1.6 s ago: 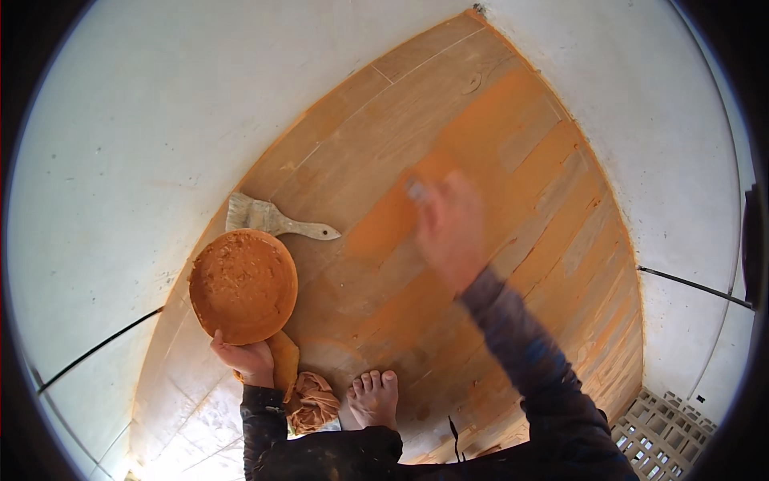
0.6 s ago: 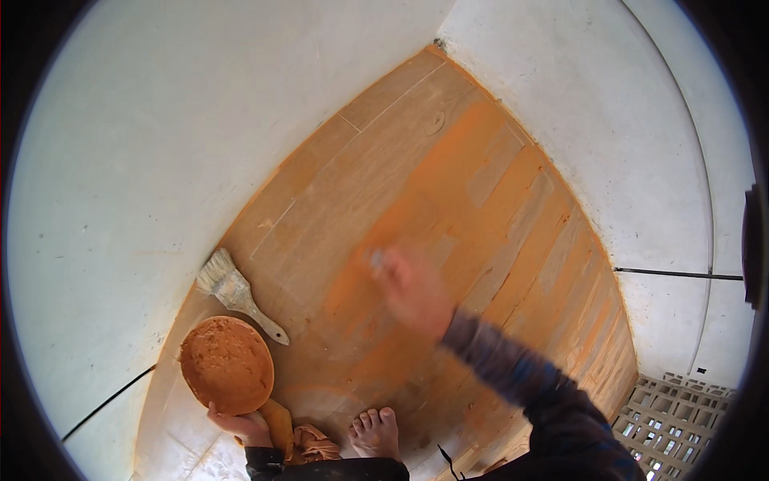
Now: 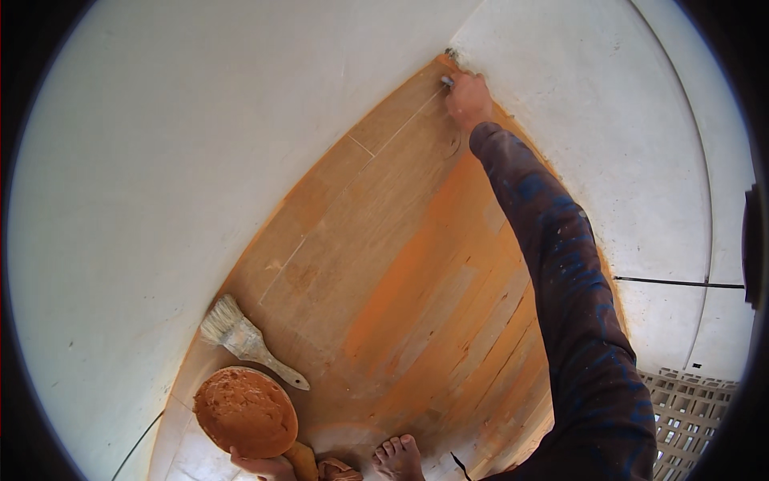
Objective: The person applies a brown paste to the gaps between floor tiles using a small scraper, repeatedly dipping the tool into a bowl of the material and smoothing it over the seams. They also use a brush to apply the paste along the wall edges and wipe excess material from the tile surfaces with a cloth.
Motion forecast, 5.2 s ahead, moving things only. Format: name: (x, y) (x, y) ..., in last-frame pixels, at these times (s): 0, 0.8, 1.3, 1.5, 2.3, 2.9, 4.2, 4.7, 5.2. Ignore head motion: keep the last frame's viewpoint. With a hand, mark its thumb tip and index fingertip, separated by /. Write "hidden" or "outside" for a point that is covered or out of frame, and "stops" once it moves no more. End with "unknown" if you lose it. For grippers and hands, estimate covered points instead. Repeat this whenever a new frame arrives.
round bowl of brown paste: (245, 412) (246, 410) (245, 412) (248, 403) (248, 408) (249, 399) (252, 404) (252, 401) (254, 396)
small paste-coated scraper: (447, 81) (426, 120) (372, 159) (437, 112) (464, 79) (387, 145) (380, 145) (370, 142) (386, 131)
left hand: (257, 435)/(231, 442) (235, 438)/(233, 423) (246, 447)/(234, 439) (234, 444)/(232, 427) (233, 446)/(233, 423) (229, 439)/(232, 417) (232, 442)/(234, 421) (232, 442)/(234, 421) (233, 439)/(235, 415)
right hand: (454, 92)/(451, 86) (446, 121)/(433, 114) (397, 162)/(394, 151) (434, 132)/(429, 123) (467, 86)/(464, 81) (397, 168)/(391, 146) (407, 153)/(389, 139) (395, 148)/(379, 136) (411, 138)/(393, 126)

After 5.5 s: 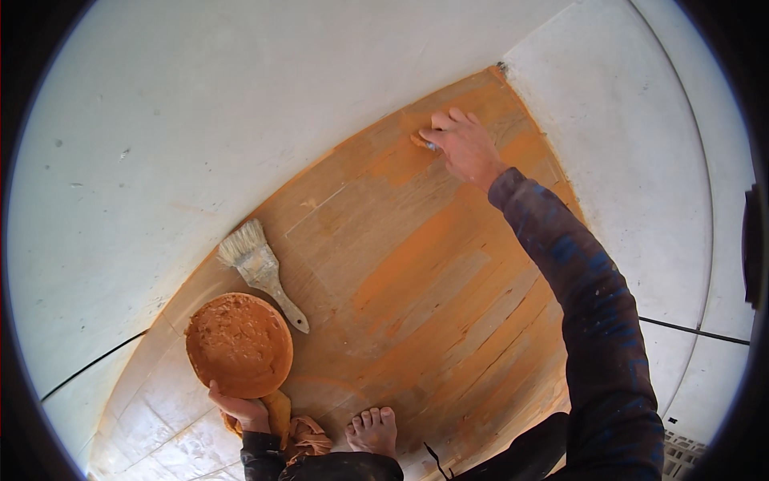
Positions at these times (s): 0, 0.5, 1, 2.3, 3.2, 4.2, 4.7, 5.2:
round bowl of brown paste: (239, 345) (239, 336) (240, 326) hidden outside stops
small paste-coated scraper: (424, 142) (423, 138) (437, 198) outside outside (321, 467) (309, 447) (313, 446)
wide metal scraper: hidden hidden hidden outside outside outside (298, 467) (299, 470)
right hand: (448, 141)/(427, 128) (442, 143)/(424, 129) (456, 205)/(437, 190) outside outside (320, 473)/(317, 465) (308, 453)/(307, 443) (308, 453)/(311, 444)

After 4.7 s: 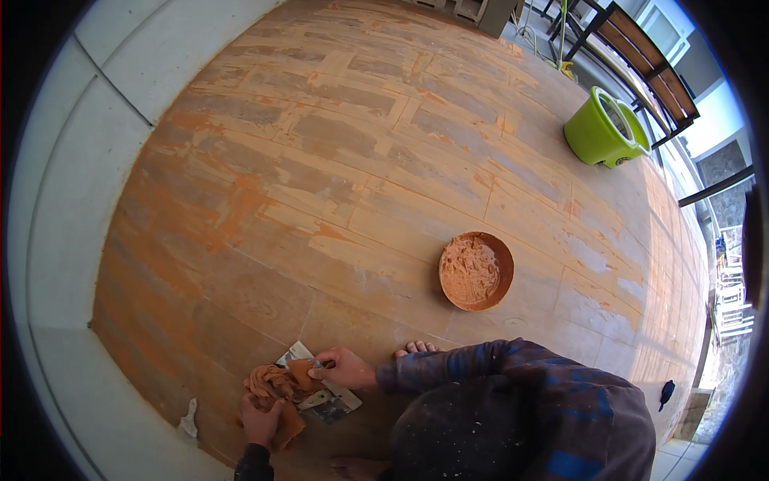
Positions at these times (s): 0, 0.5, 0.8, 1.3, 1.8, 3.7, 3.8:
small paste-coated scraper: (305, 372) (303, 368) (370, 299) (589, 317) (577, 324) (531, 194) (524, 191)
stained cloth and yellow sponge bundle: (275, 397) (278, 400) (282, 403) (395, 349) (451, 342) (424, 132) (424, 132)
wide metal scraper: (320, 385) (326, 382) (367, 331) (565, 332) (555, 334) (499, 166) (499, 166)
left hand: (279, 404)/(254, 394) (290, 420)/(266, 401) (276, 422)/(268, 417) (423, 355)/(411, 348) (461, 349)/(460, 313) (377, 306)/(365, 283) (354, 329)/(345, 303)
right hand: (310, 373)/(311, 371) (312, 371)/(310, 367) (386, 304)/(378, 304) (594, 313)/(585, 307) (584, 332)/(579, 326) (535, 209)/(531, 201) (528, 205)/(526, 196)

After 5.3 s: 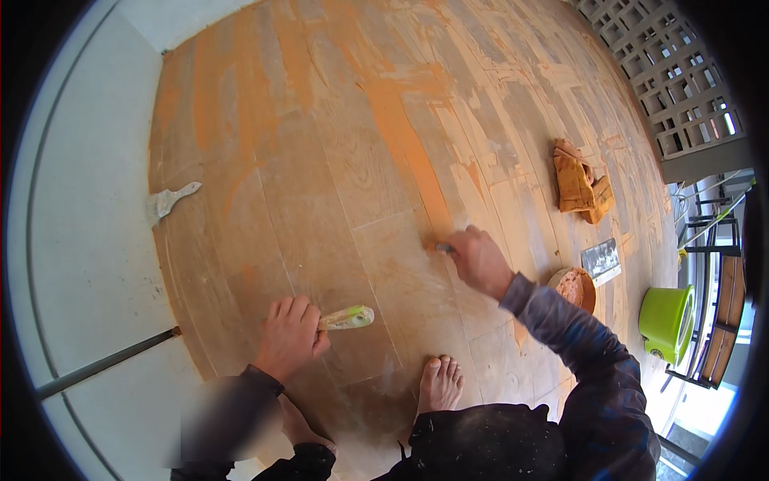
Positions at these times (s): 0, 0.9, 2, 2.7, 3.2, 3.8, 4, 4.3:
small paste-coated scraper: (441, 247) (454, 265) (428, 229) (400, 139) (376, 81) (458, 313) (450, 256) (463, 317)
green-handled putty knife: (336, 320) (381, 323) (389, 319) (397, 308) (401, 322) (394, 325) (391, 324) (377, 302)
left hand: (320, 330)/(312, 323) (368, 340)/(362, 332) (383, 343)/(377, 332) (389, 334)/(383, 323) (392, 342)/(385, 333) (380, 344)/(375, 336) (374, 342)/(367, 332) (360, 318)/(351, 310)
right hand: (454, 252)/(445, 243) (468, 269)/(456, 257) (448, 242)/(429, 225) (417, 143)/(402, 131) (395, 81)/(381, 77) (472, 322)/(457, 306) (470, 268)/(453, 247) (470, 342)/(459, 321)

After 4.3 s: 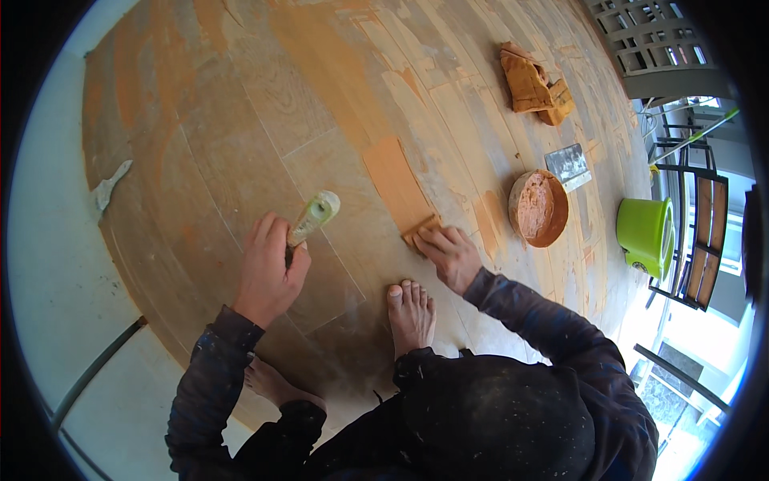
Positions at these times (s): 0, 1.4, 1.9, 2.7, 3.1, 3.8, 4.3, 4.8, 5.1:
small paste-coated scraper: (422, 232) (481, 239) (450, 241) (488, 243) (503, 261) (420, 250) (396, 195) (436, 279) (352, 111)
green-handled putty knife: (309, 221) (328, 184) (314, 181) (290, 182) (292, 177) (292, 176) (240, 199) (249, 198) (246, 196)
left hand: (300, 248)/(289, 241) (321, 219)/(311, 216) (313, 213)/(304, 214) (292, 204)/(283, 206) (291, 200)/(285, 199) (290, 201)/(282, 202) (244, 221)/(242, 227) stops
right hand: (434, 259)/(418, 237) (481, 257)/(486, 233) (458, 265)/(461, 235) (494, 261)/(495, 237) (504, 275)/(502, 258) (438, 257)/(431, 233) (416, 202)/(402, 187) (453, 276)/(434, 267) (364, 129)/(353, 109)

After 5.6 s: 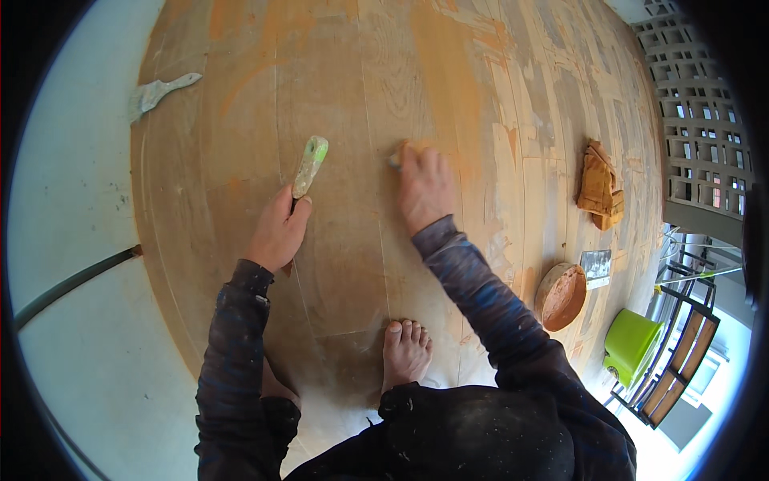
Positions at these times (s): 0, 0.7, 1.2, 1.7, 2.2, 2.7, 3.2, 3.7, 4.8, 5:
small paste-coated scraper: (404, 154) (378, 151) (384, 157) (366, 15) (385, 209) (354, 1) (379, 236) (365, 233) (371, 194) (358, 291)
green-handled putty knife: (308, 172) (295, 163) (297, 167) (295, 167) (296, 168) (301, 172) (292, 165) stops
left hand: (305, 198)/(300, 207) (297, 188)/(295, 198) (300, 193)/(296, 203) (296, 194)/(293, 206) (296, 195)/(292, 205) (302, 199)/(297, 210) (295, 190)/(292, 204) stops
right hand: (409, 172)/(407, 147) (403, 161)/(384, 137) (414, 180)/(391, 165) (375, 20)/(368, 13) (410, 224)/(394, 203) (369, 5)/outside (402, 253)/(382, 232) (389, 249)/(371, 226) (388, 212)/(384, 184) (375, 299)/(362, 274)

